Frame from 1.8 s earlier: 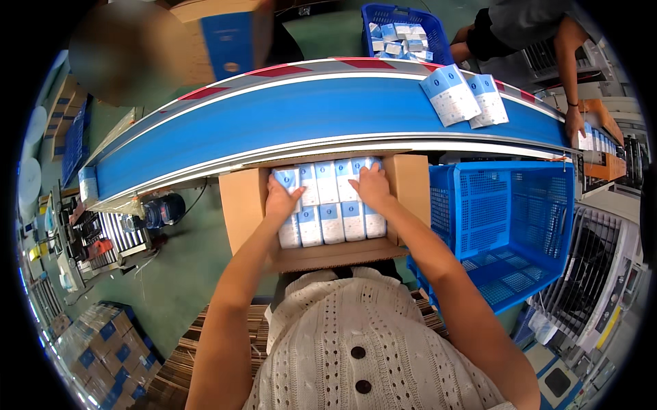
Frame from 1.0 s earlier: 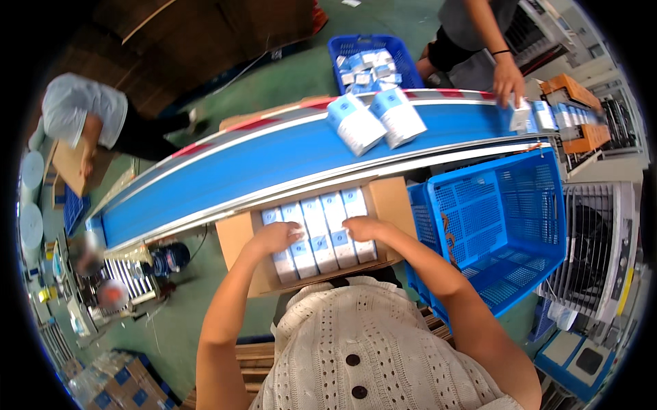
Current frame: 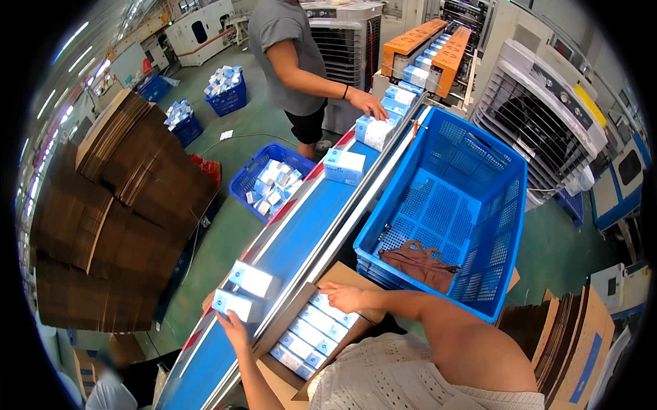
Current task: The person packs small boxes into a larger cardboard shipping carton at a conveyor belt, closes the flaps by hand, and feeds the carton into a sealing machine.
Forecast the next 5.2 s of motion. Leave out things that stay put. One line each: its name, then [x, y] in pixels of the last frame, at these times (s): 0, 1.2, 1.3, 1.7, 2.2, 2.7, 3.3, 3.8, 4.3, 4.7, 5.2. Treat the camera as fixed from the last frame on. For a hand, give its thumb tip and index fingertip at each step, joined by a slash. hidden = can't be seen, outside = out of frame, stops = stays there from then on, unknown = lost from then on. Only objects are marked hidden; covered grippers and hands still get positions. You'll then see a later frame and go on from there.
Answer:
row of blue-and-white packs: [245, 292] [244, 294] [244, 294] [249, 289] [248, 290] [284, 247] [247, 292] [343, 355] [343, 350] [340, 356] [340, 356]
row of blue-and-white packs: hidden hidden hidden hidden hidden hidden [346, 158] [346, 158] [346, 158] [299, 233] [261, 298]
left hand: [229, 310]/[216, 308] [236, 311]/[224, 309] [236, 312]/[225, 310] [236, 311]/[223, 311] [235, 315]/[226, 314] [252, 289]/[241, 286] [223, 314]/[208, 318] [315, 389]/[304, 388] [327, 378]/[312, 358] [249, 302]/[241, 301] [236, 333]/[211, 336]
right hand: [338, 306]/[336, 304] [293, 222]/[298, 209] [285, 223]/[287, 227] [264, 256]/[265, 257] [302, 216]/[305, 218] [312, 175]/[323, 173] [264, 259]/[268, 239] [380, 315]/[381, 310] [354, 217]/[357, 217] [306, 185]/[318, 177] [280, 261]/[284, 234]

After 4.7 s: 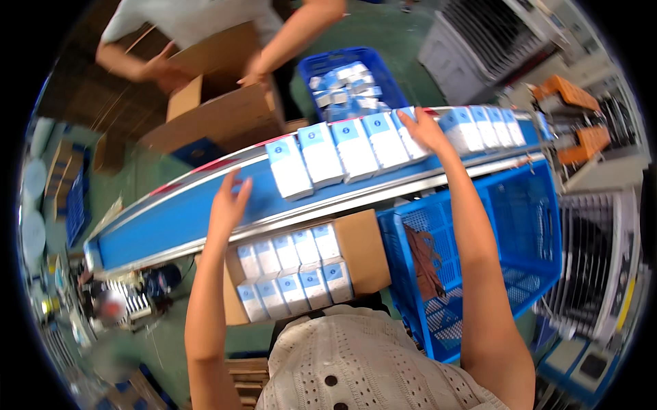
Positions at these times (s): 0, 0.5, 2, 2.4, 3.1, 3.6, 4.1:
brown cardboard carton: [300, 270] [300, 270] [288, 275] [278, 294] [313, 287] [307, 294] [271, 305]
row of blue-and-white packs: [352, 150] [270, 191] [281, 253] [281, 253] hidden hidden hidden
left hand: [252, 185]/[244, 176] [214, 213]/[184, 197] [207, 292]/[198, 291] [261, 350]/[238, 325] [254, 306]/[246, 295] [230, 294]/[220, 288] [211, 316]/[224, 312]
right hand: [401, 115]/[414, 117] [324, 170]/[349, 144] [380, 247]/[391, 239] [328, 274]/[323, 270] [362, 258]/[368, 253] [378, 239]/[376, 241] [302, 270]/[298, 276]

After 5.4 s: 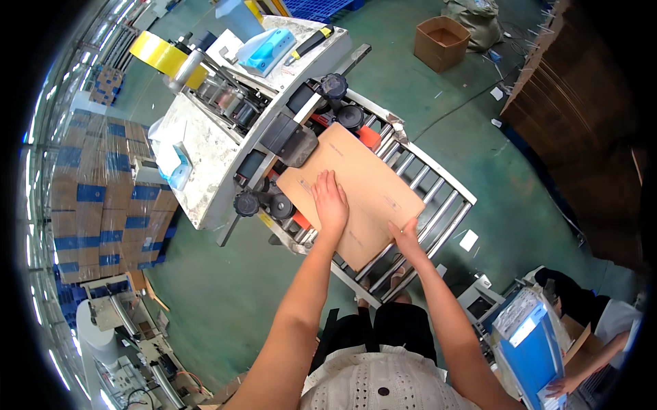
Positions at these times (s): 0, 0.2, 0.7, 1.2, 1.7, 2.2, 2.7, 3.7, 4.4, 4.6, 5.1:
brown cardboard carton: [351, 195] [331, 170] [336, 160] hidden hidden hidden hidden hidden hidden hidden hidden
brown cardboard carton: hidden hidden outside outside outside hidden outside [506, 387] [508, 394] [510, 395] outside
left hand: [339, 188]/[329, 173] [338, 194]/[332, 178] [358, 283]/[357, 280] [440, 322]/[437, 318] [467, 368]/[466, 366] outside outside outside outside outside outside
right hand: [388, 222]/[398, 217] [367, 214]/[374, 215] [424, 400]/[426, 397] outside outside unknown

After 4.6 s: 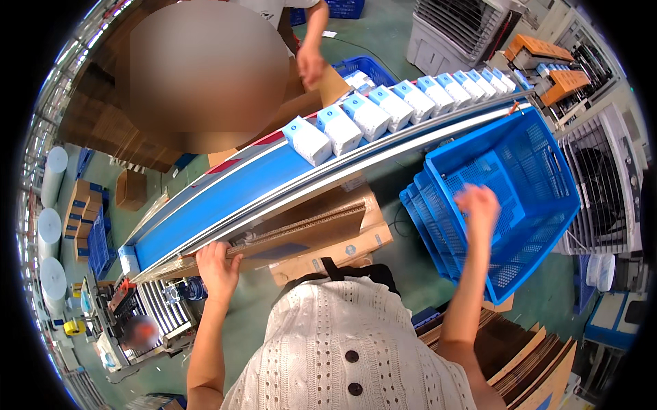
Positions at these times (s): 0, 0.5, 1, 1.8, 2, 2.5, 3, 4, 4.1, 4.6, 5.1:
brown cardboard carton: [277, 238] [284, 260] [288, 257] [312, 227] [329, 230] [388, 222] [407, 220] [414, 218] [448, 193] [466, 184] [461, 194]
single blue-and-white pack: [339, 129] [316, 121] [319, 144] hidden hidden hidden hidden hidden hidden hidden hidden
left hand: [242, 254]/[232, 247] [251, 281]/[242, 275] [252, 274]/[244, 268] [288, 247]/[275, 233] [309, 260]/[300, 234] [327, 279]/[331, 275] [442, 293]/[446, 269] [327, 275]/[345, 266] [353, 249]/[372, 242] [422, 192]/[405, 184] [412, 215]/[395, 211]
right hand: [474, 192]/[473, 194] [325, 127]/[332, 118] [299, 137]/[295, 135] [355, 239]/[362, 210] [372, 191]/[385, 188] [450, 176]/[454, 167] [424, 226]/[431, 221] [491, 192]/[488, 188] [530, 180]/[525, 173] [484, 214]/[481, 207] [484, 187]/[481, 187]

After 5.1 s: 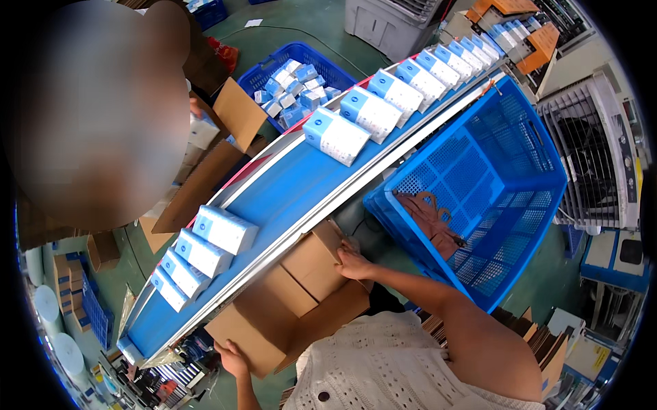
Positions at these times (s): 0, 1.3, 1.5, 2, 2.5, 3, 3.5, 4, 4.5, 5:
brown cardboard carton: [287, 299] [432, 214] stops
row of blue-and-white packs: [201, 256] [283, 168] [283, 165] [389, 199] [411, 224] [411, 227] [408, 227] [411, 234] [413, 241] [427, 223]
left hand: [232, 341]/[222, 337] [222, 213]/[205, 218] [218, 209]/[205, 218] [301, 278]/[242, 278] [369, 249]/[366, 240] [385, 249]/[377, 246] [384, 253]/[376, 249] [403, 244]/[386, 228] [389, 257]/[382, 238] [404, 242]/[403, 229]
right hand: [335, 265]/[339, 256] [368, 123]/[366, 120] [333, 140]/[340, 128] [440, 167]/[437, 129] [439, 195]/[437, 196] [375, 198]/[376, 188] [405, 248]/[407, 243] [443, 215]/[434, 208] [427, 203]/[421, 204] [444, 185]/[440, 186]

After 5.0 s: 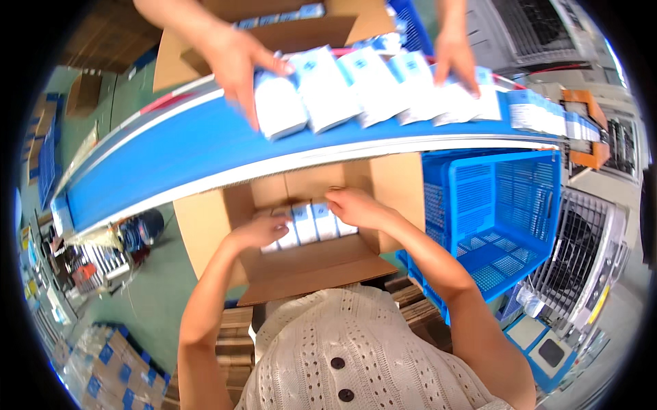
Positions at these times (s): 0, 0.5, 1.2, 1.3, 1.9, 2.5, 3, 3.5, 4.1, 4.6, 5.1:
row of blue-and-white packs: hidden [531, 110] [531, 110] [518, 105] [335, 87] [320, 95] [345, 202] [342, 211] [326, 183] [336, 173] [372, 174]
left hand: [277, 228]/[287, 216] [196, 177]/[198, 169] [201, 201]/[190, 173] [198, 200]/[188, 173] [248, 86]/[227, 87] [244, 132]/[203, 115] [272, 249]/[217, 194] [272, 274]/[216, 222] [294, 187]/[263, 179] [317, 205]/[306, 192] [351, 213]/[345, 212]
right hand: [342, 200]/[339, 198] [463, 159]/[461, 164] [535, 135]/[534, 137] [540, 128]/[540, 131] [406, 69]/[418, 68] [395, 93]/[420, 78] [429, 178]/[445, 155] [425, 184]/[440, 158] [355, 184]/[367, 171] [382, 185]/[379, 177] [473, 175]/[470, 174]

